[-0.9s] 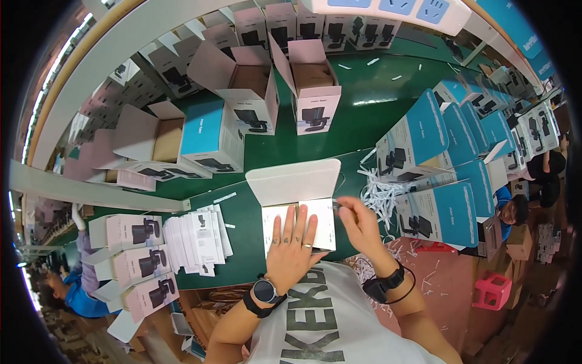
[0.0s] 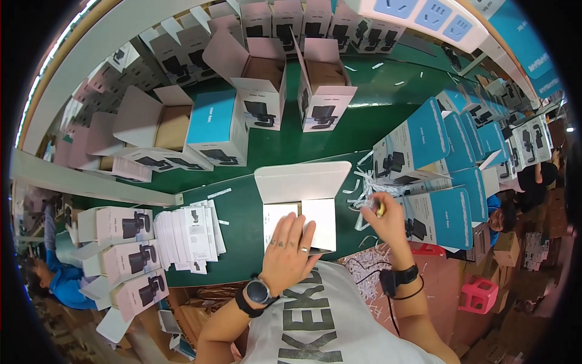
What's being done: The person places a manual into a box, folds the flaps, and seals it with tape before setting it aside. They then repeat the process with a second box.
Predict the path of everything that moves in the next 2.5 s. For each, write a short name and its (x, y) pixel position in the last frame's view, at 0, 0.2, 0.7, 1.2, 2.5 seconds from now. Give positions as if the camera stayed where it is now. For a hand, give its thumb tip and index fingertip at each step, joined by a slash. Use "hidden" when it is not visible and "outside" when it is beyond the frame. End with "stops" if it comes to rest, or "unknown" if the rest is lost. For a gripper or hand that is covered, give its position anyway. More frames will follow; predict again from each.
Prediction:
white product box with teal lid: (300, 218) (299, 219) (292, 213) (294, 214) (274, 234)
small yellow-handled tool: (379, 209) (352, 207) (327, 203) (274, 230) (286, 232)
left hand: (316, 257)/(311, 224) (306, 255)/(308, 229) (304, 256)/(308, 236) (301, 258)/(305, 242) (287, 261)/(285, 242)
right hand: (365, 213)/(369, 204) (352, 217)/(354, 206) (277, 212)/(278, 209) (266, 227)/(266, 221) (274, 239)/(271, 230)

